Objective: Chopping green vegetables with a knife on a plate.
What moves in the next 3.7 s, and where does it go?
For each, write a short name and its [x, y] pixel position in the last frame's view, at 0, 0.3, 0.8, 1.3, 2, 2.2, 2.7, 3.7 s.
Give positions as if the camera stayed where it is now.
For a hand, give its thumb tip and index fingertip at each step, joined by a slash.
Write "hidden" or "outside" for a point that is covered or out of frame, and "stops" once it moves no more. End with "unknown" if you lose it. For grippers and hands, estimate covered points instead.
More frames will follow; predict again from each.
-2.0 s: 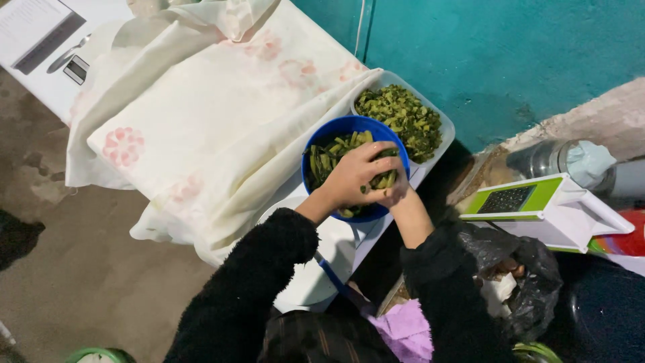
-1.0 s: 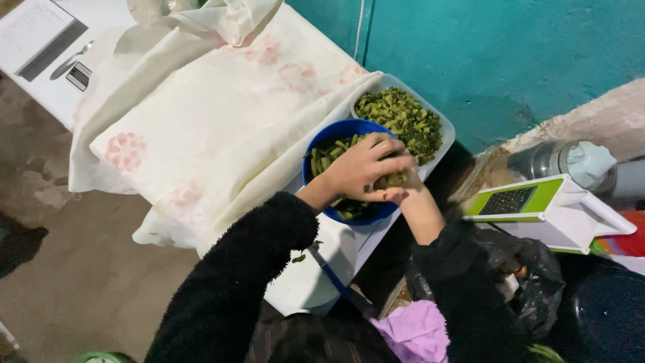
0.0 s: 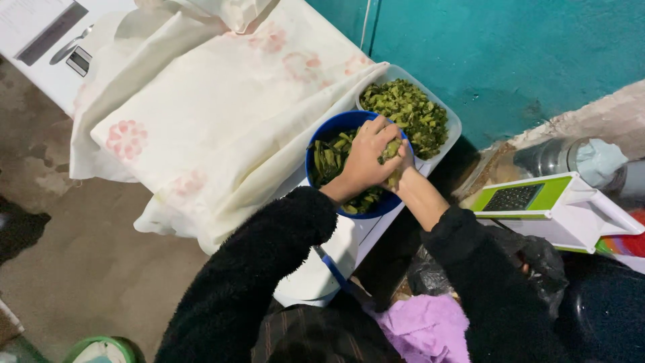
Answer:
handful of leafy greens: [391, 154] [393, 153] [397, 149] [397, 150] [403, 143] [412, 132] [372, 146] [388, 163]
left hand: [402, 152]/[399, 140] [403, 150]/[398, 134] [408, 148]/[403, 128] [409, 148]/[403, 126] [414, 141]/[409, 110] [424, 131]/[420, 97] [381, 122]/[364, 122] [399, 176]/[412, 143]
right hand: [397, 131]/[384, 124] [395, 128]/[382, 127] [400, 123]/[382, 122] [400, 126]/[385, 121] [407, 117]/[391, 114] [411, 110]/[395, 105] [388, 124]/[363, 129] [391, 146]/[371, 143]

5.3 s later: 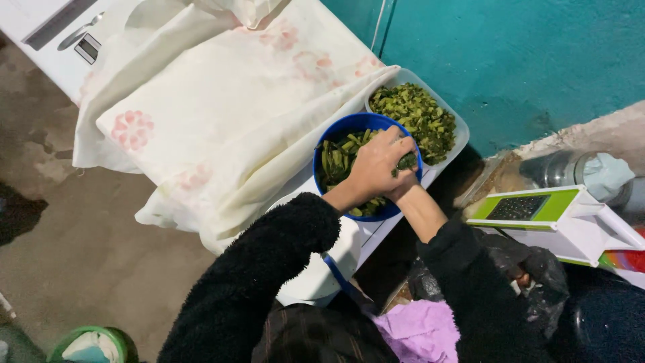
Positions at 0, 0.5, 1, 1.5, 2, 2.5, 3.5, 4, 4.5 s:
handful of leafy greens: [403, 161] [399, 159] [393, 158] [427, 136] [397, 155] [338, 200] [283, 250] [283, 252] [289, 248]
left hand: [415, 173]/[412, 149] [413, 158]/[408, 146] [407, 152]/[404, 145] [437, 144]/[434, 126] [409, 159]/[408, 144] [345, 219]/[341, 189] [291, 293]/[282, 255] [299, 266]/[285, 233] [301, 267]/[287, 229]
right hand: [376, 155]/[369, 151] [404, 140]/[385, 137] [395, 146]/[382, 138] [423, 120]/[401, 117] [400, 136]/[380, 137] [353, 184]/[347, 181] [292, 288]/[284, 258] [297, 265]/[291, 240] [320, 271]/[327, 254]

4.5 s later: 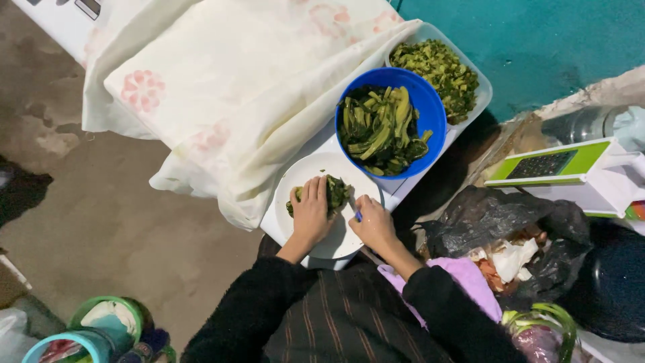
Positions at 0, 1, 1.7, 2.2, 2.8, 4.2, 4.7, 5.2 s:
blue-handled knife: [355, 210] [349, 194] [357, 195] [345, 191] [353, 201] [351, 202] [336, 198] [337, 200]
left hand: [333, 215]/[321, 176] [340, 196]/[334, 175] [341, 197]/[328, 173] [334, 195]/[330, 177] [333, 197]/[326, 176] [333, 197]/[323, 177] [328, 200]/[323, 183] [327, 200]/[322, 184]
right hand: [354, 217]/[360, 201] [357, 213]/[351, 191] [368, 223]/[361, 199] [350, 208]/[344, 190] [367, 227]/[359, 206] [362, 226]/[355, 205] [346, 217]/[338, 197] [346, 218]/[339, 200]

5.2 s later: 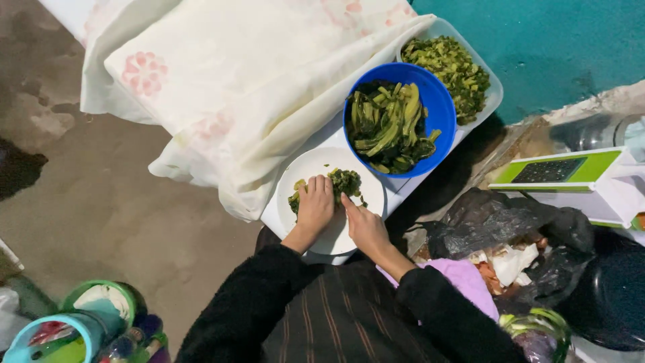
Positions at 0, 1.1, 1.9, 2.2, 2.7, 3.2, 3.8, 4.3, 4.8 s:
blue-handled knife: [342, 196] [339, 196] [343, 207] [336, 203] [333, 199] [343, 209] [330, 199] [345, 213] [330, 202]
left hand: [330, 195]/[325, 179] [334, 196]/[324, 179] [333, 203]/[316, 177] [327, 199]/[318, 179] [326, 200]/[318, 182] [322, 198]/[317, 180] [321, 200]/[313, 183] stops
right hand: [349, 214]/[343, 196] [344, 214]/[339, 194] [356, 230]/[350, 208] [347, 227]/[340, 203] [340, 216]/[335, 199] [356, 230]/[348, 211] [337, 216]/[332, 200] [358, 231]/[349, 215] [338, 222]/[333, 203]

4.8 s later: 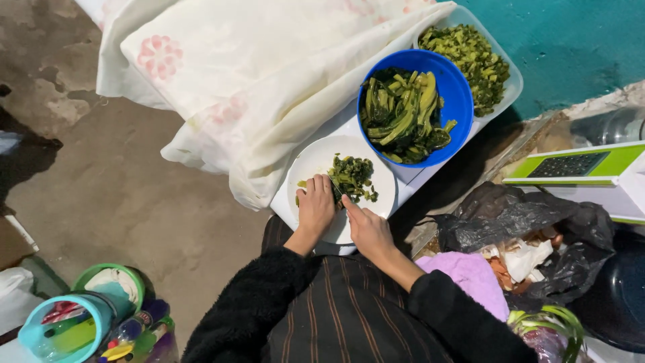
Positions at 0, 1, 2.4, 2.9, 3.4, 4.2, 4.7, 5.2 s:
right hand: [348, 214]/[343, 196] [348, 215]/[343, 199] [358, 229]/[350, 205] [345, 219]/[337, 195] [352, 224]/[344, 204] [350, 226]/[340, 206] [342, 215]/[334, 199] [353, 224]/[342, 204]

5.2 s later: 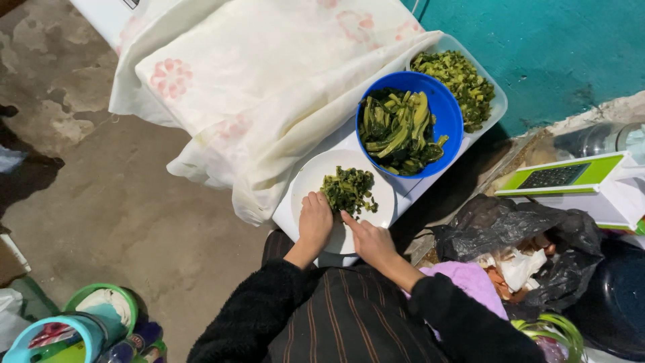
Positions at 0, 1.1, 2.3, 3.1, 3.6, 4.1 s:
blue-handled knife: [338, 210] [327, 203] [328, 210] [336, 214] [322, 204] [325, 210]
left hand: [325, 206]/[318, 196] [325, 211]/[318, 200] [314, 209]/[310, 200] [309, 213]/[307, 203] [313, 209]/[310, 201] [318, 217]/[306, 209]
right hand: [354, 230]/[343, 211] [341, 222]/[332, 204] [346, 234]/[334, 212] [359, 239]/[345, 218] [341, 229]/[327, 205] [350, 237]/[335, 216]

